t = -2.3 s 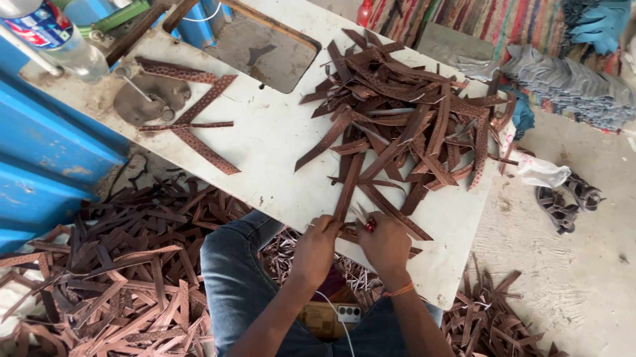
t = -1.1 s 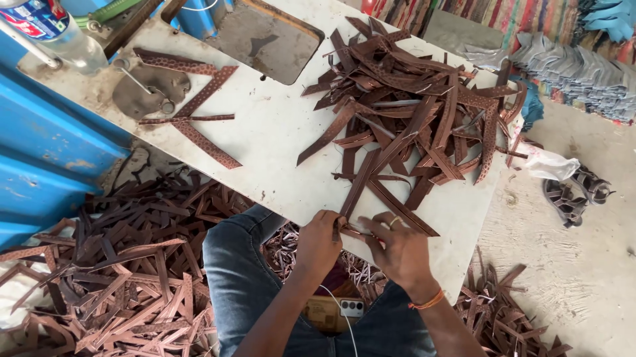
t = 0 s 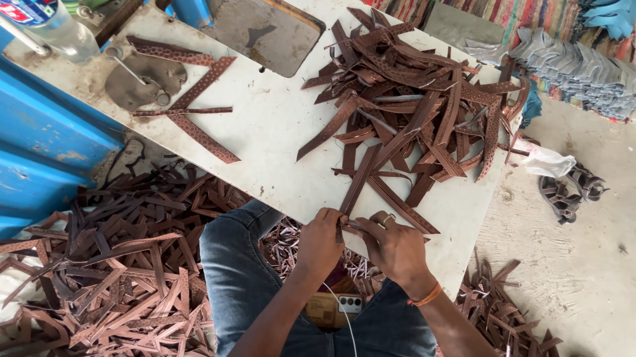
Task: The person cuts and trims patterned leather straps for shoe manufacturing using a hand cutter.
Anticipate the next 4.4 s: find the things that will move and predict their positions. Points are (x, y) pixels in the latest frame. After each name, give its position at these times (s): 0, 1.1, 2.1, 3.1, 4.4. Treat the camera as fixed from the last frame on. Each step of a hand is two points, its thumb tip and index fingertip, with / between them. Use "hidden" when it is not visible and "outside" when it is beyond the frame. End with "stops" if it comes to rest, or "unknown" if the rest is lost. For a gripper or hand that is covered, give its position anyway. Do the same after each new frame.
left hand: (341, 238)/(341, 218) (339, 218)/(338, 218) (337, 223)/(337, 219) (335, 224)/(337, 220) (333, 225)/(328, 223)

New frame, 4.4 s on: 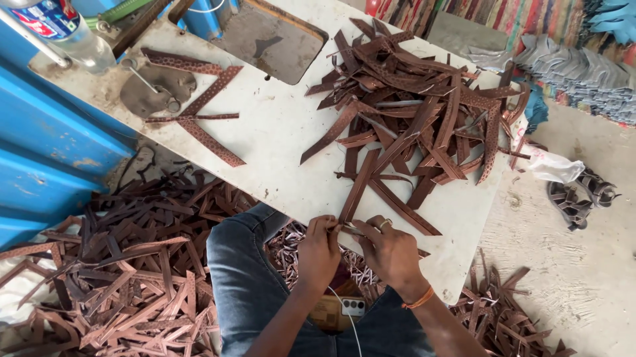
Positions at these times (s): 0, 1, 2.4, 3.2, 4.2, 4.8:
red-handled thread snips: (353, 230) (355, 233) (360, 234) (311, 220) (386, 223) (374, 230)
V-shaped brown leather strap: (345, 219) (345, 219) (341, 218) (123, 270) hidden hidden
V-shaped brown leather strap: (376, 178) (376, 178) (376, 178) (376, 178) (355, 206) (360, 209)
left hand: (337, 227)/(332, 225) (331, 226)/(329, 226) (280, 213)/(281, 209) (306, 251)/(301, 244) (358, 223)/(351, 216) (357, 212)/(352, 217)
right hand: (357, 236)/(355, 222) (353, 236)/(354, 223) (352, 237)/(361, 221) (313, 230)/(305, 212) (370, 225)/(372, 215) (369, 233)/(374, 219)

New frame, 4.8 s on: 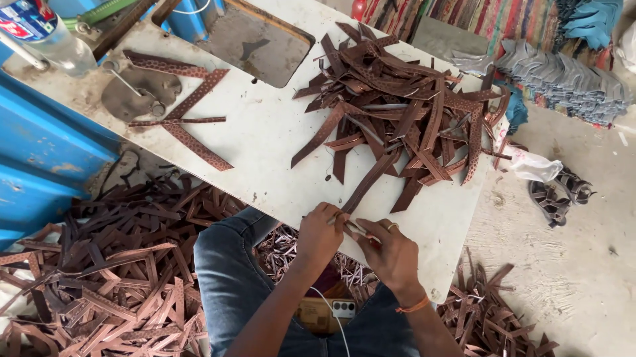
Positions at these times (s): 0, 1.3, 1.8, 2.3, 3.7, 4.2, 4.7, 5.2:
left hand: (345, 215)/(340, 219) (341, 216)/(338, 220) (343, 230)/(342, 226) (341, 218)/(341, 218) (337, 221)/(338, 221) (331, 219)/(330, 220) (332, 218)/(329, 221) (325, 211)/(326, 217)

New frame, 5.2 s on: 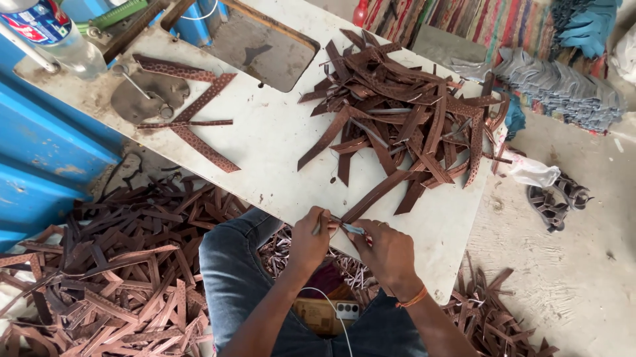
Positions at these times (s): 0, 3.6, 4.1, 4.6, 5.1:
red-handled thread snips: (354, 229) hidden hidden (453, 224) (419, 247)
V-shaped brown leather strap: (344, 114) (344, 114) (344, 114) (344, 114) (367, 125)

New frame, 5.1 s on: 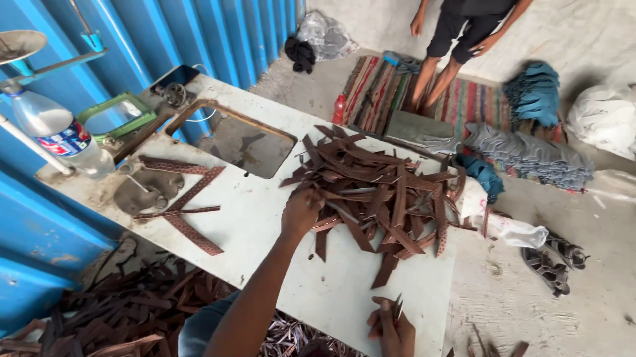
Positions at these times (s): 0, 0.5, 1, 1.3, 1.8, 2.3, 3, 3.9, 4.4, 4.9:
red-handled thread snips: (396, 311) (422, 337) (378, 321) (362, 299) (353, 298) (342, 308) (347, 302) (339, 298) stops
V-shaped brown leather strap: (320, 200) (344, 303) (338, 302) (323, 295) (301, 283) (295, 269) (302, 261) (307, 263) stops
left hand: (321, 199)/(312, 192) (325, 301)/(339, 294) (337, 310)/(342, 301) (331, 308)/(334, 296) (311, 304)/(319, 287) (322, 299)/(321, 292) (321, 291)/(321, 292) (325, 295)/(324, 293) (328, 299)/(325, 297) (323, 298)/(323, 295)
right hand: (389, 302)/(377, 303) (443, 318)/(414, 308) (374, 316)/(374, 299) (361, 306)/(366, 298) (337, 298)/(343, 294) (337, 308)/(335, 291) (339, 304)/(343, 285) (344, 305)/(347, 293) stops

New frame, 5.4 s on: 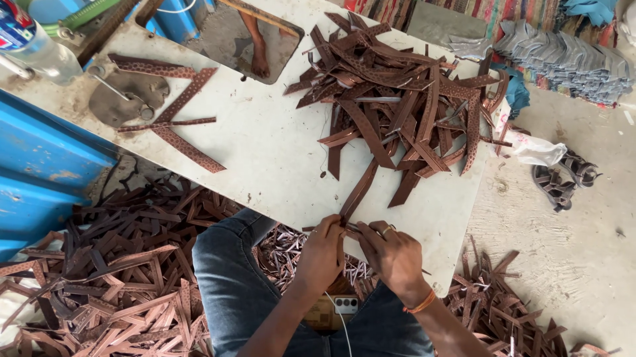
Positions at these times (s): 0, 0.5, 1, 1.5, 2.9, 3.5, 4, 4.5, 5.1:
red-handled thread snips: (355, 228) (355, 231) (353, 230) (357, 231) (372, 231) (377, 231) (362, 232) stops
left hand: (342, 235)/(340, 232) (337, 229)/(334, 228) (338, 226)/(335, 225) (336, 225)/(335, 224) (348, 220)/(339, 222) (339, 223)/(337, 224) (343, 229)/(342, 220) stops
right hand: (362, 236)/(362, 225) (364, 236)/(363, 229) (361, 237)/(362, 226) (364, 235)/(366, 224) (365, 238)/(373, 220) (367, 232)/(377, 224) (363, 234)/(363, 220) (359, 226)/(359, 219) (356, 228)/(358, 220)

